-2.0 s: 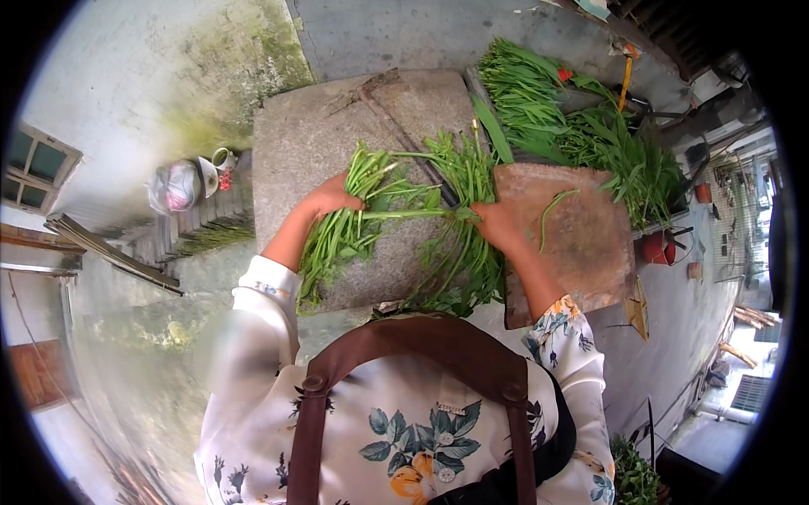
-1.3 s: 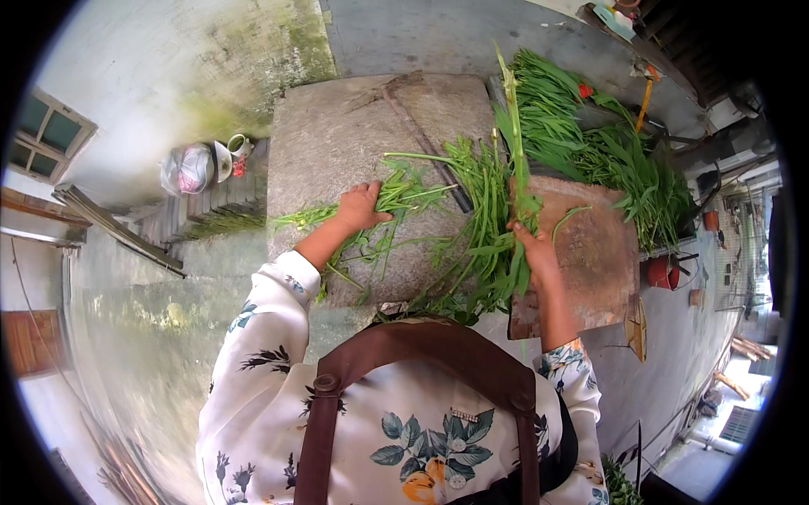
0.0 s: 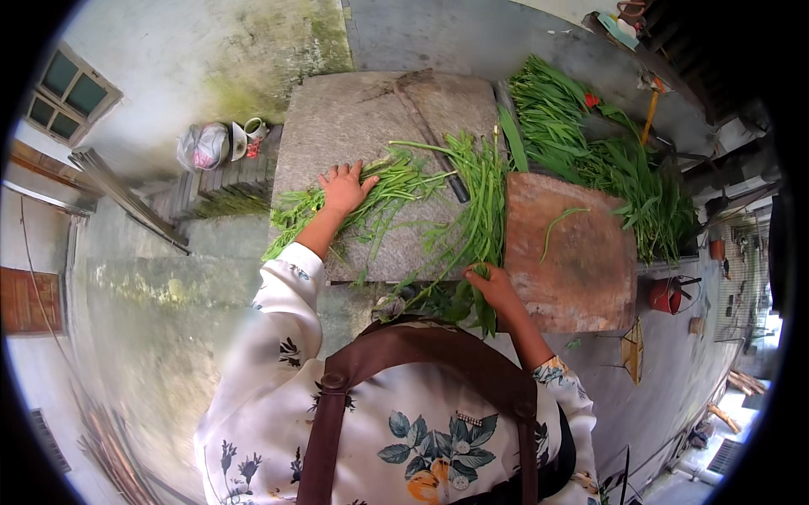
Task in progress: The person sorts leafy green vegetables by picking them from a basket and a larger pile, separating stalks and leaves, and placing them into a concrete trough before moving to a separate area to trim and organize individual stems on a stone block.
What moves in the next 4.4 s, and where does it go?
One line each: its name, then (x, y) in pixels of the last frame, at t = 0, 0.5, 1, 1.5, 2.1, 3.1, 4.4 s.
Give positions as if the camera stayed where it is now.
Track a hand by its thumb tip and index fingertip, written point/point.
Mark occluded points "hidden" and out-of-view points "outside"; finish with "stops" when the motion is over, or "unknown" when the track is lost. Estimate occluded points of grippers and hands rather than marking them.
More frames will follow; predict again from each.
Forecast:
bunch of trimmed green stems: (351, 198) (352, 209) (362, 198) (356, 202) (357, 209) (355, 223) (361, 162)
left hand: (376, 181)/(358, 160) (378, 225)/(376, 178) (362, 212)/(369, 175) (377, 233)/(379, 178) (374, 228)/(378, 185) (377, 240)/(385, 200) (378, 180)/(387, 144)
right hand: (468, 273)/(467, 270) (463, 264)/(463, 262) (456, 196)/(458, 182) (431, 201)/(432, 192) (443, 203)/(449, 198) (439, 193)/(445, 188) (508, 152)/(512, 155)

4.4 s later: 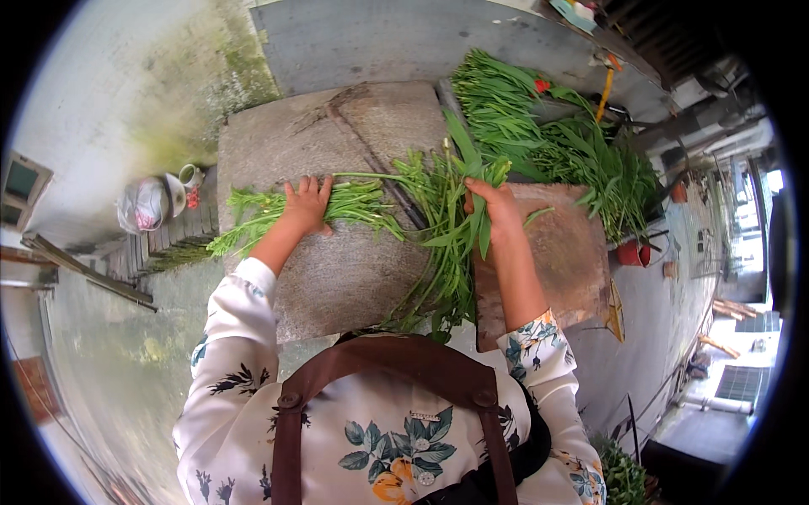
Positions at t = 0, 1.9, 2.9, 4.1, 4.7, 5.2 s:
bunch of trimmed green stems: (307, 207) (309, 236) stops
large bunch of leafy green stalks: (445, 240) (449, 235) (457, 244) (422, 267) (306, 258) (306, 260)
handful of long green leaves: (478, 189) (508, 319) (497, 309) (515, 306) (499, 328) (482, 323)
left hand: (329, 221)/(331, 180) (447, 186)/(411, 166) (453, 210)/(424, 174) (389, 203)/(391, 112) (315, 258)/(352, 239) (361, 217)/(360, 201)
right hand: (468, 181)/(473, 182) (507, 306)/(508, 301) (485, 312)/(499, 300) (505, 288)/(512, 277) (489, 316)/(497, 305) (475, 316)/(484, 307)

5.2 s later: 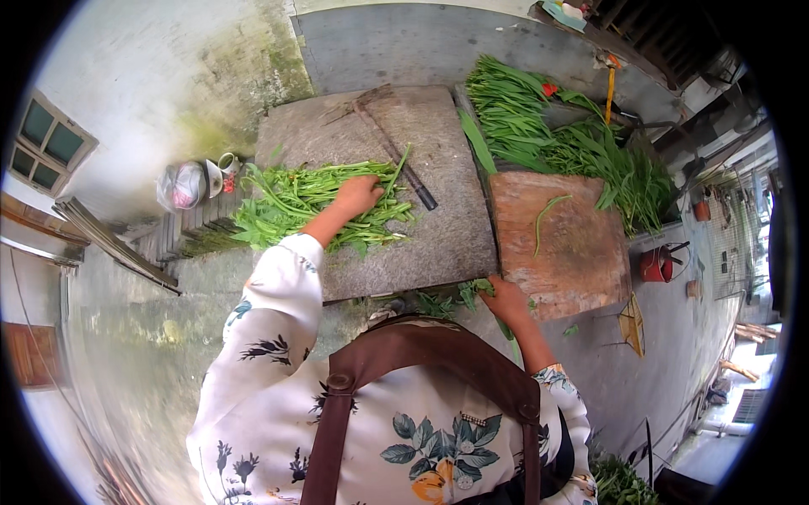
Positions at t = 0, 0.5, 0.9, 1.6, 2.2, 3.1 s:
single bare green stem: (398, 170) (436, 117) hidden hidden hidden hidden
left hand: (379, 194)/(379, 182) (408, 151)/(412, 147) outside (323, 212)/(326, 207) (327, 224)/(327, 209) (312, 247)/(311, 234)
right hand: (483, 292)/(492, 285) (479, 295)/(488, 287) (482, 291)/(490, 279) (474, 292)/(482, 282) (470, 293)/(477, 281) (469, 293)/(475, 283)

